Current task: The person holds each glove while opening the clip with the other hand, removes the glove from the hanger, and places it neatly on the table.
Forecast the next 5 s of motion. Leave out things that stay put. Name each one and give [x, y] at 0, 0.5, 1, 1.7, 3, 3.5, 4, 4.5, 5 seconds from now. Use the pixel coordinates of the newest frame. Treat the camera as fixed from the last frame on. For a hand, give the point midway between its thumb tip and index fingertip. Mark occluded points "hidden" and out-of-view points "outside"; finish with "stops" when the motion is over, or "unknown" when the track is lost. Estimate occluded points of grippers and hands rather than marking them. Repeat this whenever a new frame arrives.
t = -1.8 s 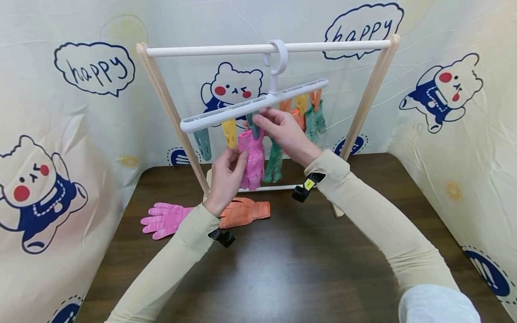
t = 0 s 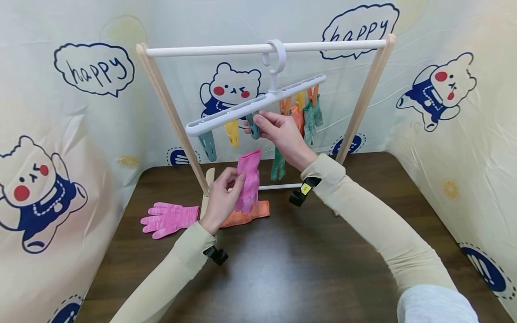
pink knit glove: [248, 181] [244, 187] [239, 192] [235, 195] [200, 212] [188, 217] [183, 220] [185, 241] [179, 244]
left hand: [238, 175] [234, 181] [228, 186] [226, 192] [191, 208] [177, 217] [172, 227] [175, 246] [177, 261]
right hand: [245, 116] [247, 118] [258, 127] [274, 156] [290, 185] [292, 188] [293, 196] stops

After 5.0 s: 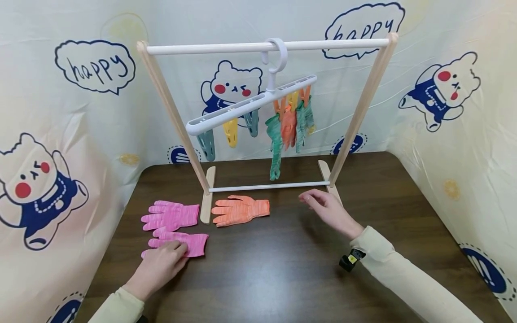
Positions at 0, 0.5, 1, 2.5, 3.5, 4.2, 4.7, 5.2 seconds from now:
pink knit glove: [179, 242] [178, 245] [175, 242] [158, 246] stops
left hand: [177, 259] [172, 260] [169, 257] [194, 235] [248, 183] [266, 151] [272, 138] [267, 141]
right hand: [295, 198] [294, 201] [295, 205] [299, 197] [294, 157] [287, 119] [278, 109] [275, 106]

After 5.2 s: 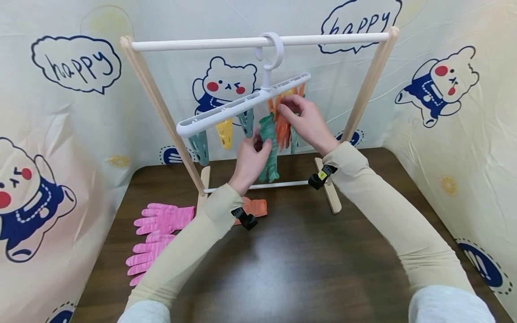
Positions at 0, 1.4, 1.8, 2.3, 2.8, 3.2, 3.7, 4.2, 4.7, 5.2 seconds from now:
green knit glove: [270, 147] [272, 154] [271, 155] [269, 156] [268, 165] [265, 175] [266, 181] [274, 183] [295, 188] [295, 207]
left hand: [262, 141] [255, 144] [254, 145] [253, 143] [252, 152] [252, 161] [254, 167] [264, 174] [286, 187] [298, 213]
right hand: [270, 104] [268, 98] [268, 98] [265, 100] [267, 100] [266, 104] [273, 110] [281, 125] [303, 145] [318, 152]

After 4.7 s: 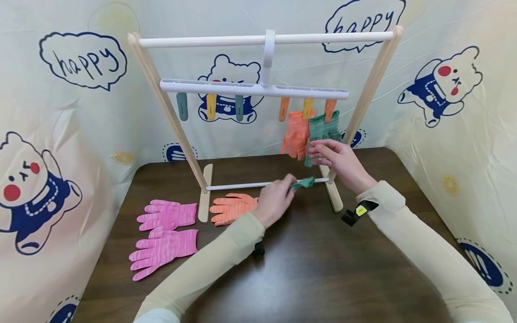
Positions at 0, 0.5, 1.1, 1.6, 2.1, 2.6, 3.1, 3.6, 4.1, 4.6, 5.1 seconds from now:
green knit glove: [297, 186] [297, 205] [300, 203] [299, 200] [300, 198] [301, 198] [300, 202] stops
orange knit glove: [296, 135] [296, 135] [296, 135] [296, 135] [296, 135] [296, 135] [296, 135] [296, 135] [288, 121] [290, 122] [295, 128]
left hand: [288, 185] [299, 211] [300, 220] [300, 220] [302, 219] [298, 211] [286, 179] [273, 141] [272, 124] [276, 121] [277, 121]
right hand: [305, 144] [321, 151] [324, 153] [325, 155] [325, 156] [321, 153] [314, 138] [303, 125] [300, 121] stops

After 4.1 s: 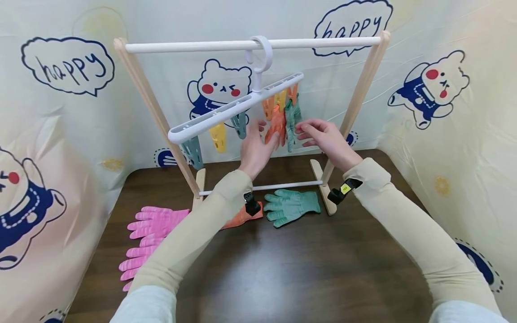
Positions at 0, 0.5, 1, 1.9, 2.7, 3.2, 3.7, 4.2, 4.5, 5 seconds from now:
orange knit glove: [276, 127] [278, 128] [282, 134] [288, 150] [287, 154] [287, 155] [281, 167] [270, 185] [262, 195] [251, 216]
left hand: [265, 127] [269, 124] [269, 125] [273, 132] [272, 138] [272, 141] [269, 152] [260, 172] [253, 182] [246, 202]
right hand: [292, 125] [292, 124] [291, 122] [290, 105] [284, 107] [285, 106] [285, 106] [286, 106] [287, 107] [289, 121]

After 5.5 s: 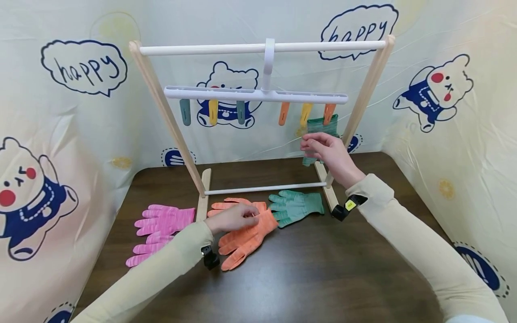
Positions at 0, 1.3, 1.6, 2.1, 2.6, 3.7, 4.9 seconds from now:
orange knit glove: [248, 235] [245, 247] stops
left hand: [248, 225] [249, 229] [248, 229] [248, 228] [253, 215] [252, 210] [255, 201]
right hand: [298, 138] [305, 160] [305, 163] [308, 158] [308, 137] [299, 89] [302, 100]

